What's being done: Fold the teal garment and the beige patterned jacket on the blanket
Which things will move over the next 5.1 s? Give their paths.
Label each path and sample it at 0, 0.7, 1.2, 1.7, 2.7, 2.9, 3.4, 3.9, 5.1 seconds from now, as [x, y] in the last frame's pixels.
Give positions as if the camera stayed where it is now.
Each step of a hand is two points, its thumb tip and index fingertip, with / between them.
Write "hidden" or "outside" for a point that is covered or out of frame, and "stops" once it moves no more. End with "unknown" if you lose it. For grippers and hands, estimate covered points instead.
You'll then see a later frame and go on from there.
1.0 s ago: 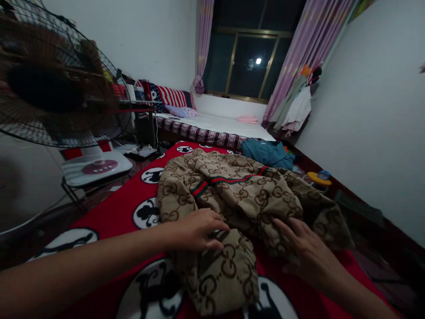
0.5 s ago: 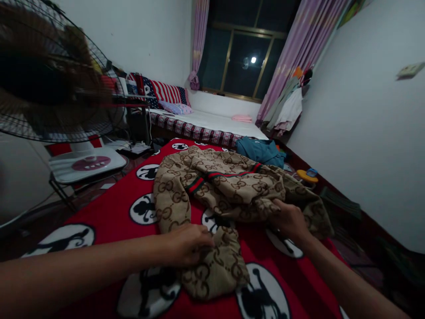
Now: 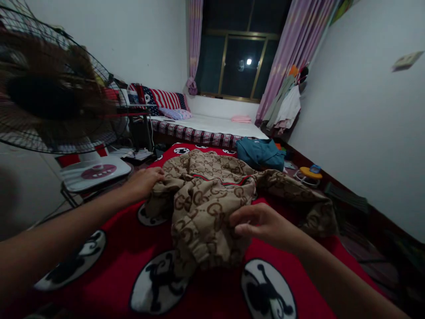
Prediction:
beige patterned jacket: [212, 199] [217, 197] [220, 209] [211, 219] [213, 210] [211, 210] [210, 202] [209, 210] [209, 213]
left hand: [162, 185]/[166, 184] [196, 223]/[207, 203] [164, 210]/[170, 212] [173, 194]/[187, 197] [185, 167]/[181, 159] [187, 170]/[179, 156] [188, 144]/[190, 141] [195, 194]/[197, 181] [205, 177]/[202, 169]
right hand: [235, 230]/[230, 224] [236, 211]/[233, 209] [274, 203]/[277, 201] [273, 208]/[257, 198] [257, 174]/[257, 167] [243, 178]/[246, 161] [249, 164]/[246, 154] [257, 196]/[257, 189] [229, 182]/[232, 174]

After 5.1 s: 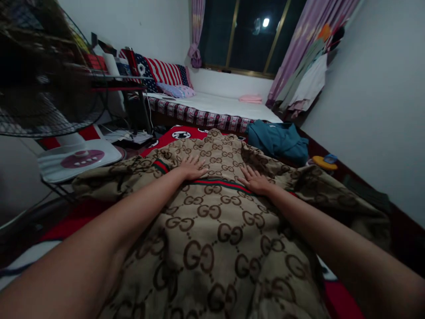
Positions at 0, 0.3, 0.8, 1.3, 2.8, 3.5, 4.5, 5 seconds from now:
beige patterned jacket: [212, 213] [214, 219] [218, 226] [218, 229] [219, 221] [225, 217] [230, 220] [221, 220]
left hand: [209, 171]/[205, 160] [200, 190]/[201, 175] [213, 224]/[218, 200] [224, 237]/[233, 211] [235, 5]/[227, 72] [175, 199]/[188, 175] [186, 218]/[197, 202] [142, 226]/[164, 211]
right hand: [238, 178]/[241, 168] [262, 212]/[257, 198] [302, 314]/[273, 298] unknown

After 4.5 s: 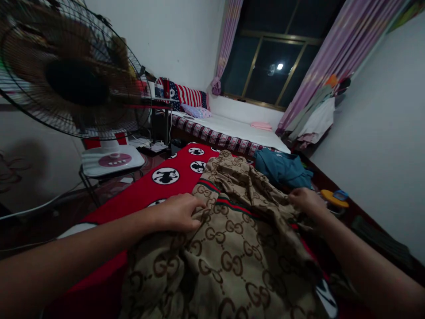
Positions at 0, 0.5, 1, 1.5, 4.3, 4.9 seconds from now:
beige patterned jacket: [232, 235] [225, 234] [232, 243] [240, 251] [241, 214] [236, 207]
left hand: [198, 224]/[207, 212] [166, 222]/[181, 215] [173, 248]/[187, 209] [186, 222]/[184, 197] [228, 202]/[230, 189] [229, 192]/[227, 186]
right hand: [287, 186]/[288, 190] [264, 193]/[263, 195] [227, 222]/[217, 216] [219, 188]/[210, 184] [269, 175]/[270, 176] [220, 155]/[228, 151]

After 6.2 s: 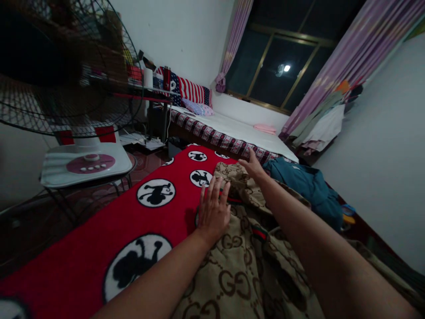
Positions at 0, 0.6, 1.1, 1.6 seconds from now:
beige patterned jacket: [249, 244] [250, 240] [253, 271] [276, 298]
left hand: [228, 205]/[229, 183] [239, 225]/[236, 201] [237, 228]/[235, 203] [238, 248]/[236, 223]
right hand: [239, 159]/[246, 146] [239, 182]/[237, 173] [249, 225]/[237, 205] [269, 318]/[241, 291]

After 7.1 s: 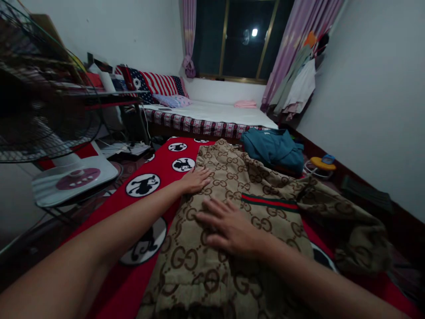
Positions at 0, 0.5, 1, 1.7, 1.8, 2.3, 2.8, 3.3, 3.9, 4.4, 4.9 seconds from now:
beige patterned jacket: [232, 213] [236, 211] [240, 222] [237, 221] [237, 220] [237, 218] [238, 213] [239, 214] [234, 207] [232, 209] [213, 202]
left hand: [210, 181]/[212, 173] [221, 175]/[222, 164] [217, 181]/[216, 172] [211, 177]/[209, 168] [211, 178]/[209, 169] [210, 178]/[209, 171] [210, 178]/[209, 172] [209, 175]/[199, 167] [206, 177]/[210, 173] [205, 179]/[212, 171] [194, 164]/[195, 157]
right hand: [210, 239]/[200, 215] [224, 242]/[217, 213] [367, 201]/[364, 195] [323, 183]/[315, 183] [320, 177]/[310, 178] [260, 173]/[259, 169] [272, 163]/[272, 169] [283, 174]/[291, 168] [233, 163]/[237, 145] [233, 162]/[233, 159] [218, 157]/[225, 141]

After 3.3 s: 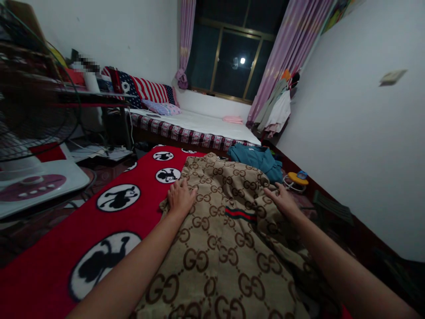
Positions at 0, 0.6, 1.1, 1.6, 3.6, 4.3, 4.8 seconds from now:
beige patterned jacket: [222, 230] [218, 222] [216, 225] [197, 217] [189, 216] [193, 232] [185, 217]
left hand: [194, 188]/[185, 179] [191, 190]/[195, 186] [190, 192]/[198, 183] [179, 176]/[182, 168] [195, 235]/[196, 235] [198, 175]/[196, 166] [188, 144]/[189, 142]
right hand: [265, 190]/[271, 184] [220, 176]/[224, 159] [219, 175]/[219, 172] [205, 170]/[212, 155] [181, 279]/[168, 267] [254, 292]/[262, 260] [224, 308]/[218, 254]

